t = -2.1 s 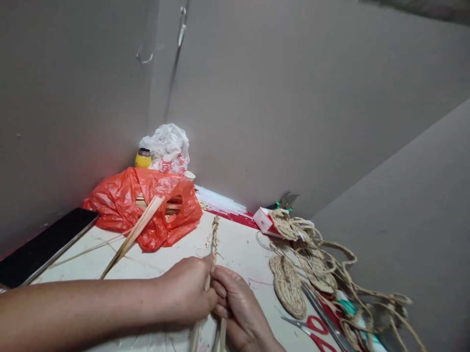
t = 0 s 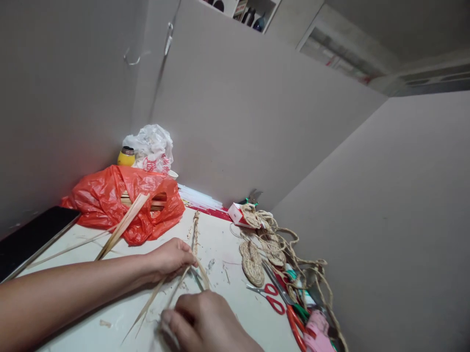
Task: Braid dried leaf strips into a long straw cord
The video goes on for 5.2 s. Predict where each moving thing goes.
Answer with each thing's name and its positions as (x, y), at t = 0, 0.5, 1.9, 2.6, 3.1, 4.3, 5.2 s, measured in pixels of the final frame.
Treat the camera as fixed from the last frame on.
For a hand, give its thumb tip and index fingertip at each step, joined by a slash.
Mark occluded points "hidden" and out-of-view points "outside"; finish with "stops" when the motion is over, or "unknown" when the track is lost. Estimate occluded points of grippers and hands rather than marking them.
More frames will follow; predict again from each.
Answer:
left hand: (199, 263)/(193, 266) (196, 264)/(192, 270) (190, 255)/(187, 261) (196, 265)/(192, 277) (193, 264)/(191, 276) (199, 267)/(191, 276) (190, 350)/outside
right hand: (177, 297)/(184, 320) (191, 250)/(194, 273) (194, 258)/(195, 267) (191, 266)/(189, 279) (202, 265)/(205, 282) (195, 261)/(204, 276) (192, 268)/(189, 275)

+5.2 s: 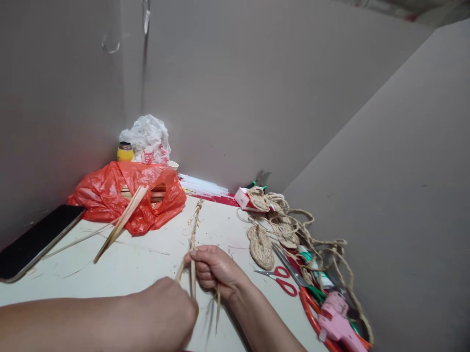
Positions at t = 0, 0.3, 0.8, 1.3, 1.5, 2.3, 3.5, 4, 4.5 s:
braided straw cord: (193, 237) (197, 232) (195, 233) (193, 233) (193, 234) (196, 236) (186, 239) (200, 239) (204, 238)
left hand: (189, 329)/(182, 335) (191, 239)/(190, 237) (190, 255)/(191, 267) (189, 257)/(187, 265) (189, 257)/(184, 263) (197, 259)/(189, 261) (189, 310)/(189, 307) (201, 246)/(194, 254) (202, 263)/(193, 272)
right hand: (190, 254)/(188, 261) (195, 252)/(193, 258) (190, 257)/(190, 269) (191, 258)/(194, 270) (198, 257)/(201, 266) (193, 256)/(197, 279) (182, 258)/(186, 268) (196, 260)/(195, 268) (201, 262)/(199, 273)

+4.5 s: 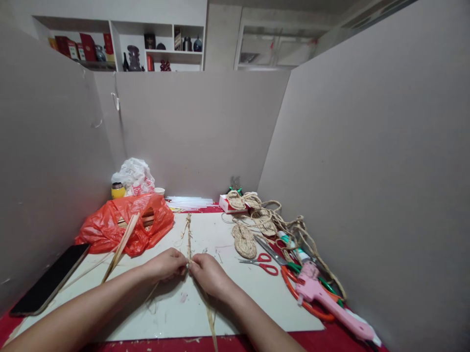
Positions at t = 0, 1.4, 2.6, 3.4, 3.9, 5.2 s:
left hand: (190, 264)/(184, 273) (193, 262)/(186, 269) (184, 254)/(183, 255) (189, 269)/(186, 278) (188, 266)/(182, 276) (185, 270)/(182, 283)
right hand: (191, 265)/(190, 274) (187, 258)/(191, 276) (189, 263)/(191, 269) (191, 271)/(194, 282) (190, 274)/(188, 290) (188, 267)/(193, 278)

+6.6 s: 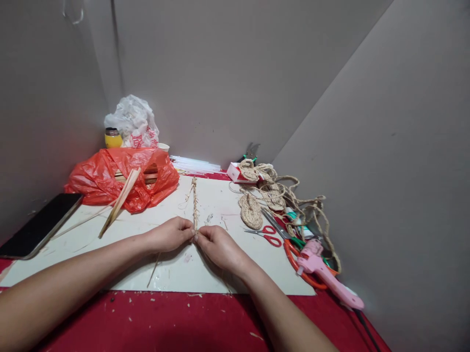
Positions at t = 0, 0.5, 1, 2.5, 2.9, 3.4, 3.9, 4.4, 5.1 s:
braided straw cord: (195, 210) (191, 214) (188, 216) (191, 212) (192, 212) (193, 212) (192, 211) (189, 213) (179, 200)
left hand: (196, 234)/(191, 242) (193, 236)/(187, 242) (197, 237)/(190, 242) (197, 247)/(183, 260) (193, 232)/(188, 245) (192, 233)/(186, 241) (193, 233)/(184, 240) (192, 236)/(189, 243) (181, 221)/(177, 223)
right hand: (195, 237)/(200, 248) (193, 239)/(198, 252) (197, 223)/(204, 239) (193, 232)/(193, 238) (191, 233)/(191, 243) (193, 238)/(195, 249) (191, 246)/(189, 257) (201, 210)/(205, 223) (187, 183)/(188, 183)

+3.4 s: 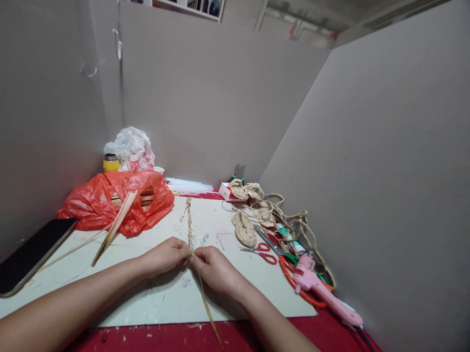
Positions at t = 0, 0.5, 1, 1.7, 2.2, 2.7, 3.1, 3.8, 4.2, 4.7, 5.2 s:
braided straw cord: (190, 233) (190, 232) (187, 233) (176, 221) (182, 220) (190, 224) (191, 226) (187, 227) (190, 228) (191, 228) (192, 224)
wide dried leaf strip: (117, 224) (117, 224) (117, 224) (117, 224) (117, 224) (117, 224) (117, 224) (117, 224) (117, 224) (112, 229) (175, 264)
left hand: (190, 254)/(185, 263) (191, 254)/(182, 262) (191, 257)/(188, 266) (178, 242)/(175, 245) (188, 238)/(182, 245) (195, 249)/(191, 256) (197, 250)/(196, 262) (195, 254)/(192, 264) (194, 259)/(187, 269) (130, 203)/(125, 205) (177, 245)/(183, 237)
right hand: (191, 260)/(194, 272) (190, 268)/(188, 281) (199, 230)/(202, 243) (183, 204)/(184, 204) (187, 203)/(184, 202) (189, 219)/(198, 231) (192, 239)/(195, 263) unknown

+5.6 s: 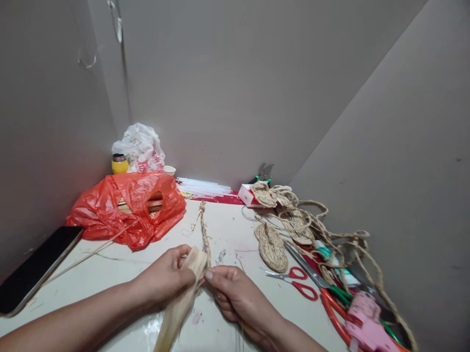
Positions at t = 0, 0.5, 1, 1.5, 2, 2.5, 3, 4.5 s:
wide dried leaf strip: (181, 299) (179, 298) (186, 305) (132, 236) (88, 248) stops
left hand: (202, 278)/(202, 266) (203, 281)/(205, 275) (207, 283)/(207, 282) (145, 189)/(139, 195) (172, 230)/(169, 235) (209, 271)/(198, 271) (210, 269)/(202, 274) (202, 278)/(197, 272)
right hand: (205, 270)/(213, 286) (203, 273)/(214, 290) (198, 277)/(212, 288) (197, 286)/(211, 292) (199, 286)/(211, 293) (198, 282)/(203, 289) (203, 270)/(214, 291) (202, 282)/(208, 303)

